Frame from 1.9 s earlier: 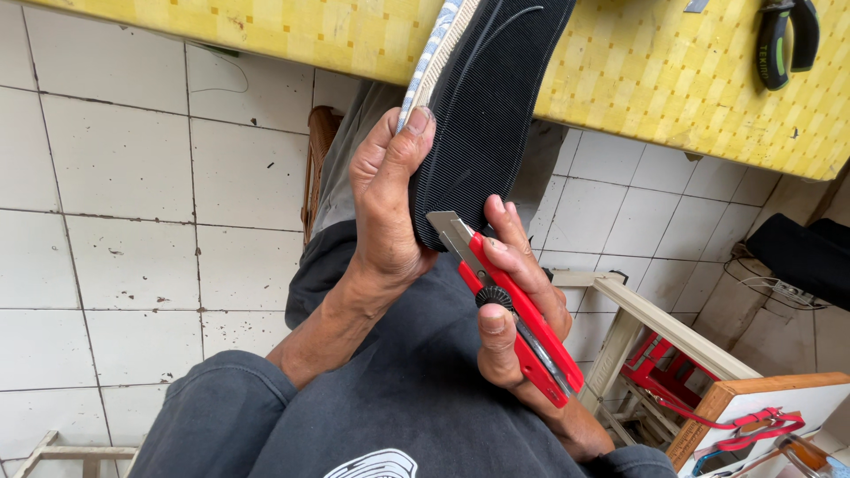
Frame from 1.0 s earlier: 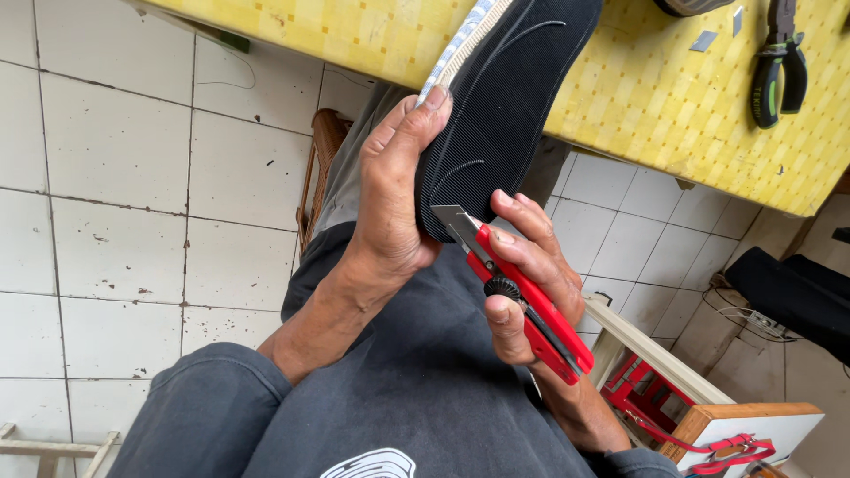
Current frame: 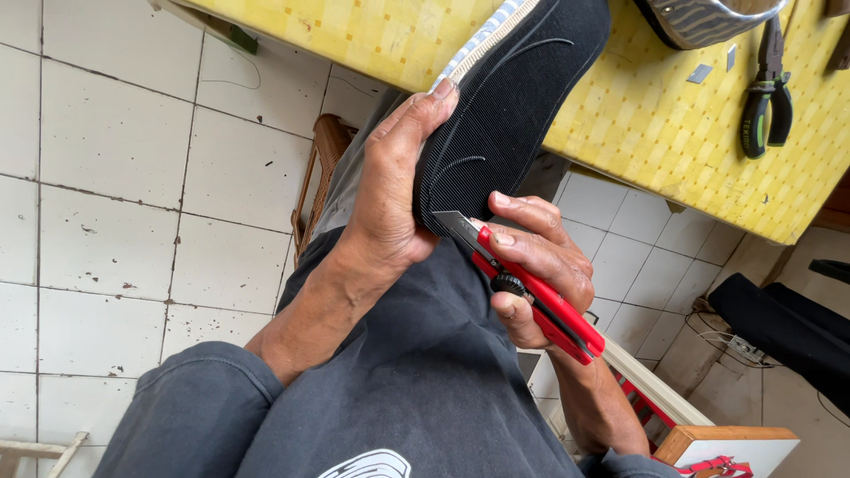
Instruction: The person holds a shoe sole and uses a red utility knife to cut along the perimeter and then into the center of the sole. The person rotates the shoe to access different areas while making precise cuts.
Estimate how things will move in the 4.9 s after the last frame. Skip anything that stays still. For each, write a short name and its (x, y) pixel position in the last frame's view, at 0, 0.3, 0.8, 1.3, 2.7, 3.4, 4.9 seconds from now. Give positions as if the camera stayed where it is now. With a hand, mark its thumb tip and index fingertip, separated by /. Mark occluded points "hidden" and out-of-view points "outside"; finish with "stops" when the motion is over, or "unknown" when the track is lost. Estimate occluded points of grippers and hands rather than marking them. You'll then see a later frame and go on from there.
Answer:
striped shoe with black sole: (502, 104) (499, 99) (528, 64) (504, 31) (490, 243) (450, 233) (455, 214)
red utility knife: (523, 287) (524, 283) (588, 254) (563, 207) (567, 370) (501, 289) (486, 272)
left hand: (451, 100)/(456, 112) (447, 93)/(460, 85) (463, 54)/(461, 108) outside/(474, 10) (526, 181)/(529, 216) (450, 184)/(445, 198) (424, 142)/(446, 184)
right hand: (502, 308)/(494, 252) (501, 306)/(494, 247) (575, 268)/(552, 186) (535, 228)/(523, 136) (548, 387)/(536, 308) (487, 286)/(483, 247) (475, 271)/(470, 238)

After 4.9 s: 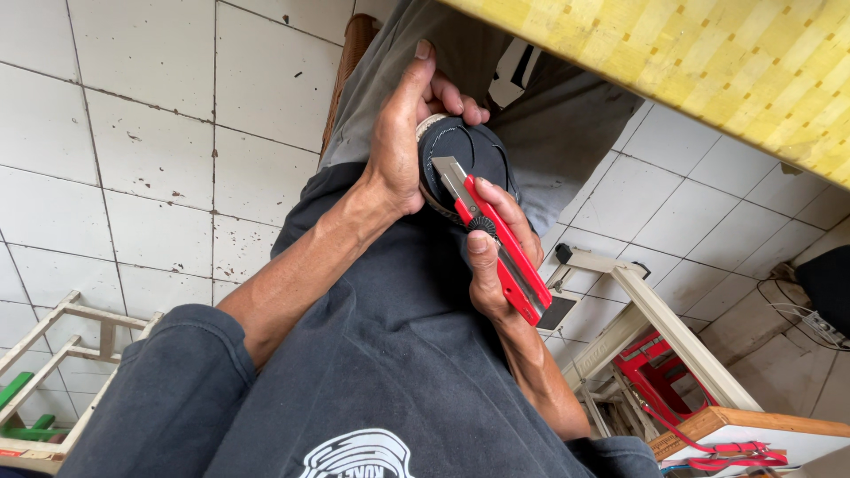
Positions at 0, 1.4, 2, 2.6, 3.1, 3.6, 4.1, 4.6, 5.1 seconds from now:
striped shoe with black sole: (462, 162) (406, 197) (414, 187) (413, 186) (411, 192) (408, 186) (411, 181) (414, 180) (420, 181)
red utility knife: (495, 242) (492, 248) (470, 246) (466, 247) (461, 253) (456, 244) (458, 236) (460, 230) (465, 230)
left hand: (423, 55)/(455, 118) (384, 51)/(469, 123) (407, 73)/(471, 123) (404, 76)/(467, 121) (397, 77)/(460, 122) (395, 73)/(452, 112) (403, 67)/(451, 107) (405, 65)/(451, 104) (417, 68)/(460, 108)
right hand: (479, 241)/(483, 193) (472, 246)/(478, 172) (451, 255)/(464, 188) (446, 257)/(457, 191) (442, 261)/(449, 196) (438, 251)/(443, 192) (435, 245)/(443, 188) (438, 241)/(442, 183) (446, 239)/(447, 187)

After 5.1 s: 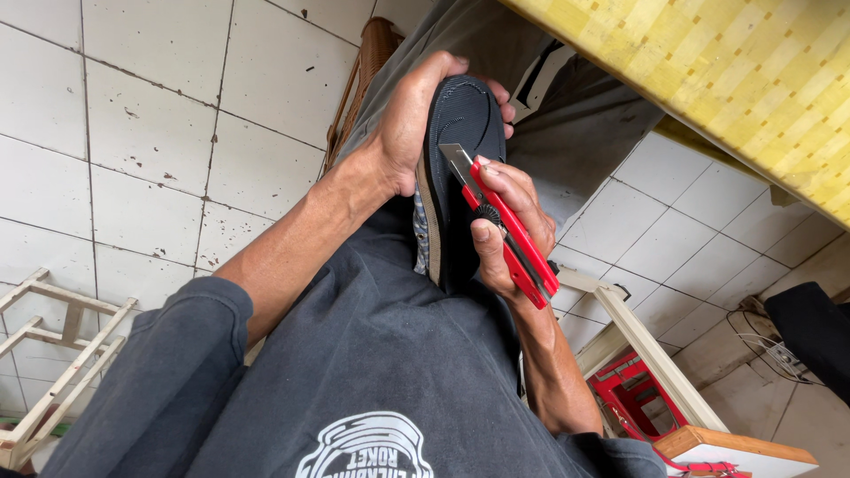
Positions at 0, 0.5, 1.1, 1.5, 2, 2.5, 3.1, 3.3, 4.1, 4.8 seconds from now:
striped shoe with black sole: (457, 175) (458, 175) (464, 174) (447, 156) (423, 137) (427, 139) (430, 144) (430, 145) (429, 144) (431, 136)
red utility knife: (501, 224) (502, 229) (511, 227) (513, 177) (472, 158) (475, 164) (477, 174) (476, 177) (478, 189) (475, 200)
left hand: (468, 67)/(504, 109) (466, 68)/(503, 106) (465, 49)/(506, 104) (440, 5)/(490, 89) (428, 9)/(457, 73) (436, 11)/(471, 70) stops
right hand: (483, 231)/(485, 183) (481, 235)/(483, 187) (492, 230)/(496, 182) (491, 165)/(491, 123) (449, 148)/(457, 111) (452, 159)/(459, 121) (455, 171)/(459, 132) (456, 175)/(459, 135) (459, 187)/(460, 149) (456, 201)/(460, 162)

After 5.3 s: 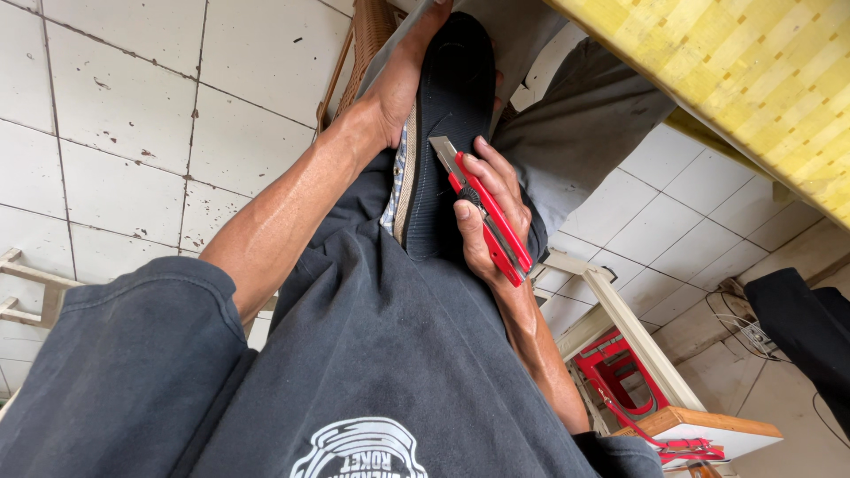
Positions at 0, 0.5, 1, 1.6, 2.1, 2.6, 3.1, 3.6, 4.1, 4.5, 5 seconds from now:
striped shoe with black sole: (442, 133) (443, 132) (443, 132) (414, 119) stops
red utility knife: (485, 210) (482, 218) (480, 225) (470, 203) (473, 216) (474, 227) (474, 236) (473, 244) (474, 252) (476, 259) (477, 264)
left hand: outside/(489, 65) (453, 5)/(485, 64) (454, 6)/(479, 68) (401, 3)/(436, 48) (404, 9)/(441, 51) (402, 12)/(438, 57) (402, 15)/(445, 60) (399, 24)/(402, 63) (395, 27)/(376, 65) (394, 25)/(378, 63) (397, 26)/(385, 64)
right hand: (463, 212)/(468, 171) (461, 218)/(468, 177) (460, 227)/(466, 183) (445, 204)/(446, 163) (451, 215)/(449, 177) (450, 227)/(450, 190) (453, 237)/(452, 198) (453, 244)/(451, 206) (450, 251)/(451, 212) (454, 258)/(451, 220) (454, 264)/(453, 226)

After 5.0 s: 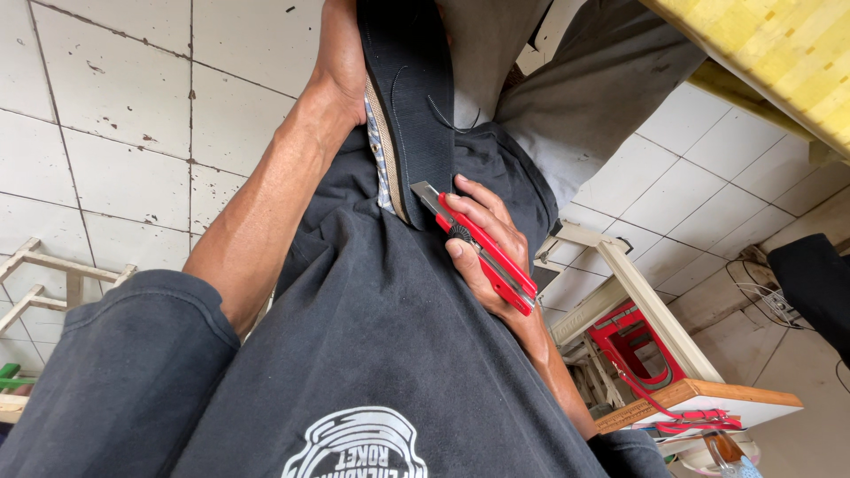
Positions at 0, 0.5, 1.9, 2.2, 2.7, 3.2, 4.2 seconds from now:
striped shoe with black sole: (408, 96) (406, 91) (481, 75) (483, 77) (479, 84) stops
red utility knife: (478, 247) (487, 240) (506, 232) (506, 231) (506, 236) (508, 240) (506, 253)
left hand: outside/(370, 30) outside (443, 89)/(433, 120) (443, 91)/(436, 121) (438, 102)/(433, 129) (441, 104)/(446, 121) (441, 107)/(443, 121)
right hand: (453, 248)/(451, 208) (471, 238)/(459, 200) (484, 222)/(491, 179) (486, 226)/(492, 183) (485, 228)/(493, 186) (494, 232)/(493, 191) (489, 248)/(486, 206)

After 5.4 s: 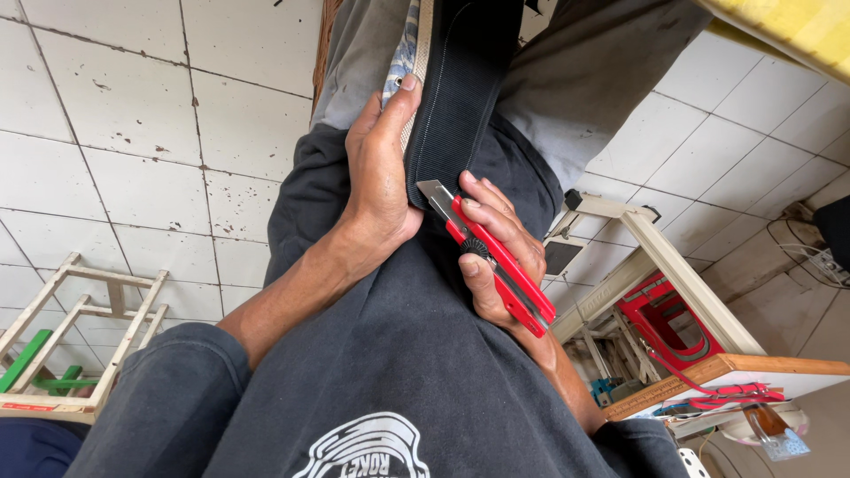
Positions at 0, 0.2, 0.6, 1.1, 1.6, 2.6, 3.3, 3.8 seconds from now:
striped shoe with black sole: (457, 74) (456, 72) (449, 69) (428, 39) (379, 60) (368, 61) (366, 61) (340, 172)
red utility knife: (489, 256) (488, 256) (488, 255) (508, 227) (456, 257) (432, 245) (433, 229) (468, 252)
left hand: (411, 86)/(423, 92) (410, 83)/(424, 88) (407, 79)/(420, 83) (378, 62)/(398, 71) (328, 74)/(342, 83) (314, 68)/(327, 73) (305, 66)/(324, 72) (287, 99)/(354, 135)
right hand: (471, 269)/(465, 212) (469, 269)/(465, 215) (466, 271)/(462, 214) (484, 237)/(474, 162) (430, 266)/(423, 186) (411, 268)/(400, 192) (412, 261)/(393, 187) (449, 261)/(436, 184)

